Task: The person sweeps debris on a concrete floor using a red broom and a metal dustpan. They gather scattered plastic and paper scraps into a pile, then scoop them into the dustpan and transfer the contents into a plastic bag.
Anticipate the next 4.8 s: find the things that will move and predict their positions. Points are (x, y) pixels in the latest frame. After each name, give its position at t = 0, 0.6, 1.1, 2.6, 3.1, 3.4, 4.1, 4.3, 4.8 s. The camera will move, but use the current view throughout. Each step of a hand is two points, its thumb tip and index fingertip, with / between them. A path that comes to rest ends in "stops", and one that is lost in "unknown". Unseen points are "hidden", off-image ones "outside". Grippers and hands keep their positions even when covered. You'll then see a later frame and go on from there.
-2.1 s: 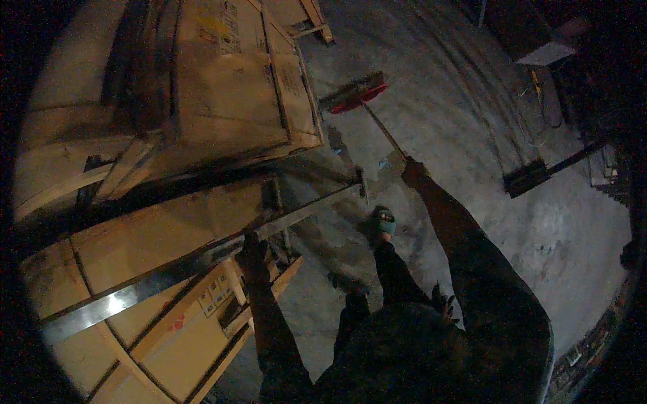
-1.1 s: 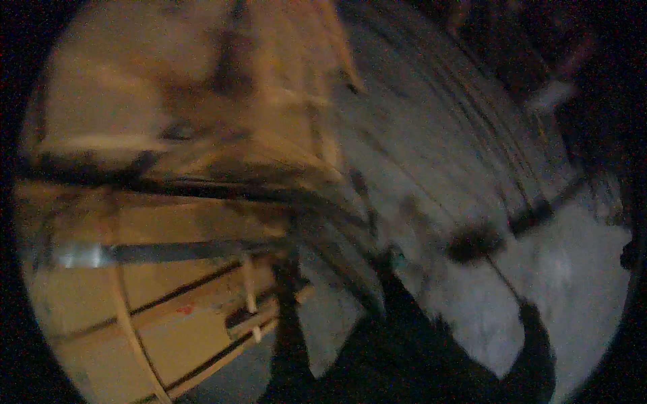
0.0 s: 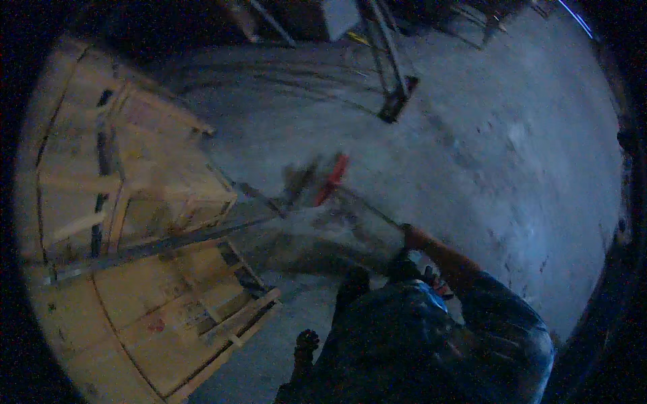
red broom with metal handle: (366, 205) (480, 206) (525, 197) (556, 135) (500, 104) (483, 109) (552, 175) (541, 205) (488, 245)
left hand: (308, 328)/(314, 330) (366, 294)/(358, 285) (397, 255)/(391, 250) (434, 196)/(425, 205) (448, 188)/(443, 189) (424, 223)/(418, 229) (441, 156)/(433, 156) (461, 130)/(453, 131) (499, 118)/(493, 118)
right hand: (402, 238)/(398, 226) (508, 223)/(507, 222) (538, 239)/(540, 242) (572, 145)/(572, 147) (522, 115)/(523, 116) (498, 115)/(498, 115) (552, 209)/(547, 217) (536, 229)/(529, 234) (481, 235)/(476, 235)

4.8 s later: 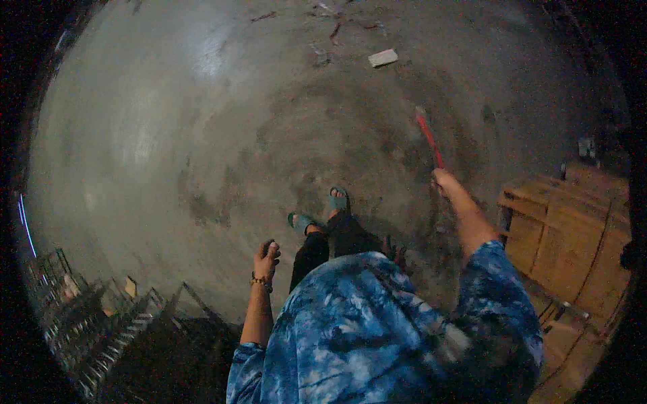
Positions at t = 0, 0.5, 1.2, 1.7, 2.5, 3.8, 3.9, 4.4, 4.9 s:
red broom with metal handle: (435, 151) (387, 154) (240, 147) (148, 138) (402, 30) (329, 39) (307, 37) (154, 54) outside
left hand: (274, 245)/(274, 242) (383, 176)/(377, 163) (194, 167)/(197, 161) (114, 165)/(113, 166) (374, 35)/(370, 36) (285, 50)/(289, 45) (265, 47)/(262, 47) (120, 73)/(124, 68) outside/(230, 5)
right hand: (430, 171)/(431, 176) (358, 169)/(351, 172) (392, 245)/(390, 247) (368, 231)/(369, 227) (429, 170)/(423, 171) (411, 161)/(414, 163) (411, 165)/(415, 168) (405, 180)/(398, 180) (417, 128)/(414, 131)

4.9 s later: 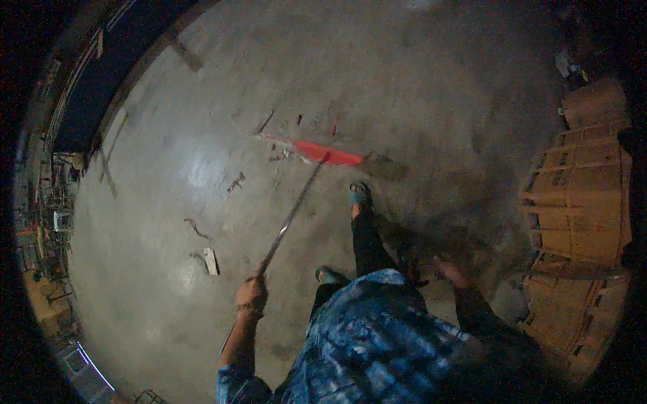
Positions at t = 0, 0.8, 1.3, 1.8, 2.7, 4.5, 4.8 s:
red broom with metal handle: (291, 216) (295, 175) (229, 204) (362, 99) (172, 274) (172, 201) (157, 209)
small red wrapper: (335, 126) (269, 180) (224, 222) (222, 229) stops
left hand: (261, 281)/(260, 283) (252, 217)/(253, 211) (188, 261)/(189, 245) (345, 129)/(344, 127) (169, 313)/(167, 307) (147, 234)/(146, 225) (146, 256)/(146, 255)
right hand: (432, 262)/(431, 259) (456, 214)/(453, 218) (452, 194)/(454, 194) (457, 205)/(453, 200) (401, 197)/(405, 194) (372, 108)/(384, 114) (352, 77)/(359, 78)

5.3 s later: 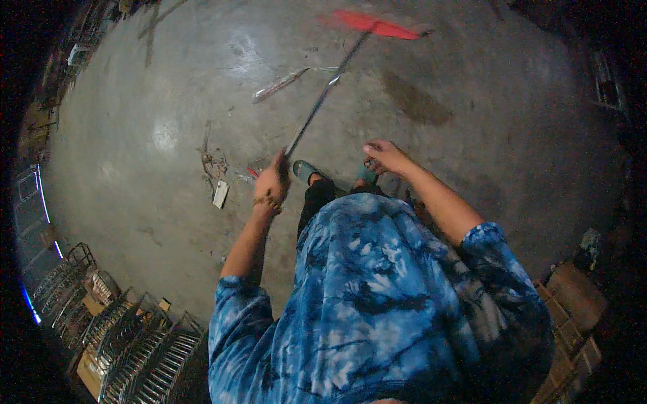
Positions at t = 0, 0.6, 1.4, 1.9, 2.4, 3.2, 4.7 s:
red broom with metal handle: (327, 91) (474, 100) (406, 71) (213, 108) (281, 63) (391, 25) (389, 6)
long clear plastic strip: (280, 84) (280, 84) (280, 84) (210, 142) (195, 164) stops
left hand: (286, 168)/(282, 153) (280, 132)/(274, 118) (280, 190)/(277, 189) (235, 218)/(234, 215) (231, 199)/(231, 196) (265, 163)/(263, 163) (225, 98)/(226, 101)
right hand: (366, 147)/(365, 146) (450, 118)/(453, 122) (390, 82)/(389, 86) (211, 124)/(213, 126) (315, 75)/(322, 74) (386, 26)/(394, 23) (396, 16)/(401, 20)

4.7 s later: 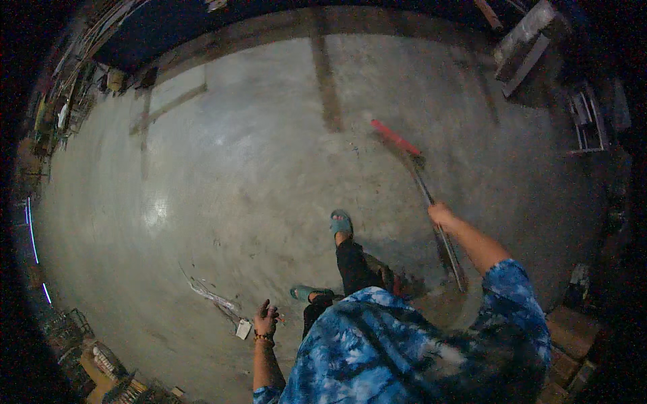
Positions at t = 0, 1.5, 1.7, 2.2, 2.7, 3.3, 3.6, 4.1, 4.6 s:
red broom with metal handle: (423, 189) (323, 187) (384, 149) (356, 119) (193, 194) (329, 106) (305, 125) (131, 161) (229, 89)
left hand: (273, 308)/(269, 302) (252, 314)/(249, 308) (247, 299)/(244, 293) (265, 265)/(262, 260) (266, 297)/(264, 296) (258, 283)/(254, 281) (241, 265)/(239, 264) (200, 261)/(202, 261) (192, 259)/(198, 263)
right hand: (429, 209)/(431, 209) (335, 199)/(338, 208) (386, 152)/(386, 161) (337, 137)/(338, 141) (198, 206)/(204, 212) (334, 106)/(338, 112) (298, 138)/(298, 141) (144, 150)/(148, 151) (223, 78)/(223, 83)

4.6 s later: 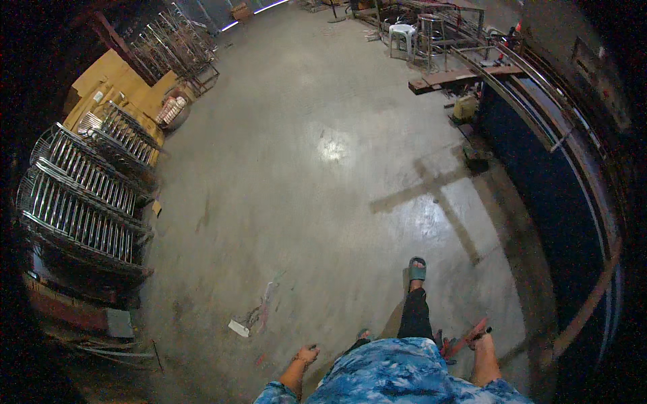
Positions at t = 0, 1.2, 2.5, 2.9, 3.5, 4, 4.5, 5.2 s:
red broom with metal handle: (472, 334) (388, 163) (318, 279) (308, 197) (334, 256) (316, 190) (256, 362) (244, 296)
left hand: (320, 349)/(316, 345) (383, 333)/(381, 336) (447, 336)/(445, 335) (394, 339)/(392, 339) (430, 343)/(428, 343) (395, 356)/(395, 357) (353, 394)/(355, 390) (338, 387)/(343, 384)
right hand: (482, 322)/(477, 326) (411, 180)/(412, 178) (331, 245)/(326, 246) (323, 159)/(321, 159) (341, 217)/(338, 219) (332, 141)/(331, 140) (262, 322)/(256, 327) (241, 256)/(240, 255)

